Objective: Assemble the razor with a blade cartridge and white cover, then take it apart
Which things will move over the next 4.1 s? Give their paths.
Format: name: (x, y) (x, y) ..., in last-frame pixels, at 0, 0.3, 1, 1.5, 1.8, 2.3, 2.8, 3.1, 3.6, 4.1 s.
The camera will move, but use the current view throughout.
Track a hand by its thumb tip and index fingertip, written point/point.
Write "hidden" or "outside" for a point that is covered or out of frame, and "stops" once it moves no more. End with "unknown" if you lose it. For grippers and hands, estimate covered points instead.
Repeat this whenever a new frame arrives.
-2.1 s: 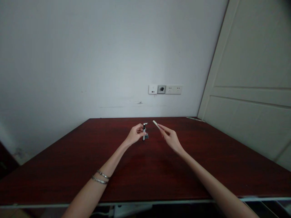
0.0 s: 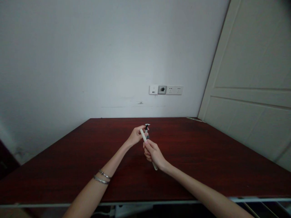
white toothbrush: (149, 149) (149, 146) (161, 132) (160, 138) (161, 134) (163, 135) (162, 131) (156, 131) (156, 126) (155, 125)
right hand: (146, 138)/(146, 145) (145, 138)/(146, 145) (159, 135)/(161, 140) (156, 136)/(159, 142) (157, 135)/(160, 140) (159, 134)/(161, 139) (157, 126)/(154, 120) (153, 127)/(149, 122) (155, 125)/(150, 120) (155, 124)/(150, 121)

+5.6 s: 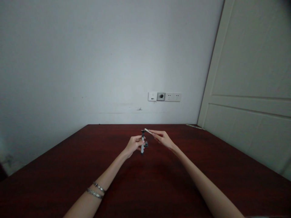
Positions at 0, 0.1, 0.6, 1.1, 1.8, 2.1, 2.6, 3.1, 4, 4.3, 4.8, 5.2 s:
white toothbrush: (154, 136) (154, 135) (153, 136) (153, 135) (153, 134) (151, 145) (147, 148) (147, 149) (153, 136) (152, 136) (153, 134) (152, 133)
right hand: (153, 134)/(149, 130) (154, 134)/(149, 130) (153, 135)/(149, 132) (152, 133)/(148, 130) (152, 133)/(149, 132) (147, 135)/(148, 140) (144, 140)/(143, 146) (144, 139)/(143, 145) (153, 136)/(148, 134) (153, 136)/(148, 134) (153, 134)/(149, 131) (152, 133)/(149, 130)

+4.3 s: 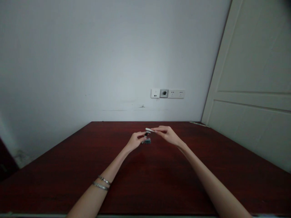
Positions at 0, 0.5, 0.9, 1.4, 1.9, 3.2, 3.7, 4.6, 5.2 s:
white toothbrush: (155, 132) (156, 131) (154, 129) (153, 130) (160, 125) (158, 135) (161, 140) (160, 147) (160, 147)
right hand: (156, 133)/(151, 130) (156, 130)/(152, 127) (155, 130)/(152, 127) (155, 131)/(152, 128) (160, 126)/(158, 123) (157, 134)/(155, 132) (159, 136)/(157, 136) (158, 142)/(159, 143) (157, 140)/(158, 142)

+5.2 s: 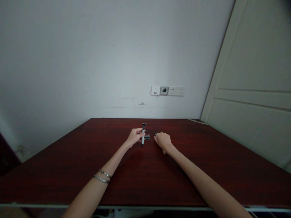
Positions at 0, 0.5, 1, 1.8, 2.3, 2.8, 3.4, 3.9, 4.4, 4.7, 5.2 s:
razor blade cartridge: (147, 137) (147, 137) (146, 137) (147, 137) (147, 137) (147, 134) (147, 133) (147, 133) (147, 132) (147, 132) (152, 125)
right hand: (156, 136)/(158, 139) (148, 135)/(147, 136) (147, 137)/(147, 138) (146, 136)/(148, 138) (147, 136)/(148, 137) (149, 134)/(148, 136) (151, 133)/(149, 134) (150, 133)/(147, 134) (150, 134)/(148, 132) (150, 133)/(148, 132) (155, 127)/(153, 125)

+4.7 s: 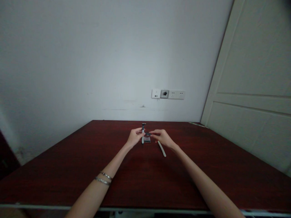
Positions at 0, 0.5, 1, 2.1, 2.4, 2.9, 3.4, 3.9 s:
silver and black razor handle: (143, 134) (144, 135) (147, 137) (149, 141) (149, 141) (148, 142) (148, 143) (147, 140)
razor blade cartridge: (148, 134) (152, 127) (152, 128) (150, 130) (150, 130) (150, 131) (150, 132) (148, 128)
left hand: (145, 134)/(145, 129) (148, 136)/(146, 132) (151, 138)/(147, 135) (153, 141)/(147, 141) (153, 141)/(147, 142) (152, 141)/(148, 142) (152, 140)/(148, 142) (151, 137)/(146, 140)
right hand: (151, 136)/(148, 134) (156, 130)/(154, 127) (155, 130)/(153, 127) (153, 132)/(151, 130) (153, 132)/(151, 131) (153, 133)/(150, 132) (153, 133)/(150, 133) (153, 131)/(150, 127)

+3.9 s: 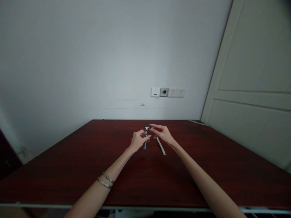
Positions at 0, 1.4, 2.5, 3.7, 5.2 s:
silver and black razor handle: (146, 138) (140, 140) (137, 143) (140, 144) (140, 144)
razor blade cartridge: (147, 127) (139, 132) (137, 135) hidden hidden
razor blade cartridge: (132, 139) (132, 139) hidden (147, 131) (146, 130)
left hand: (150, 136)/(146, 138) (131, 133)/(131, 131) (132, 142)/(135, 138) (146, 135)/(148, 126) (146, 130)/(145, 131)
right hand: (152, 130)/(149, 125) (139, 145)/(141, 144) (137, 143)/(140, 143) (149, 130)/(148, 132) (149, 131)/(148, 128)

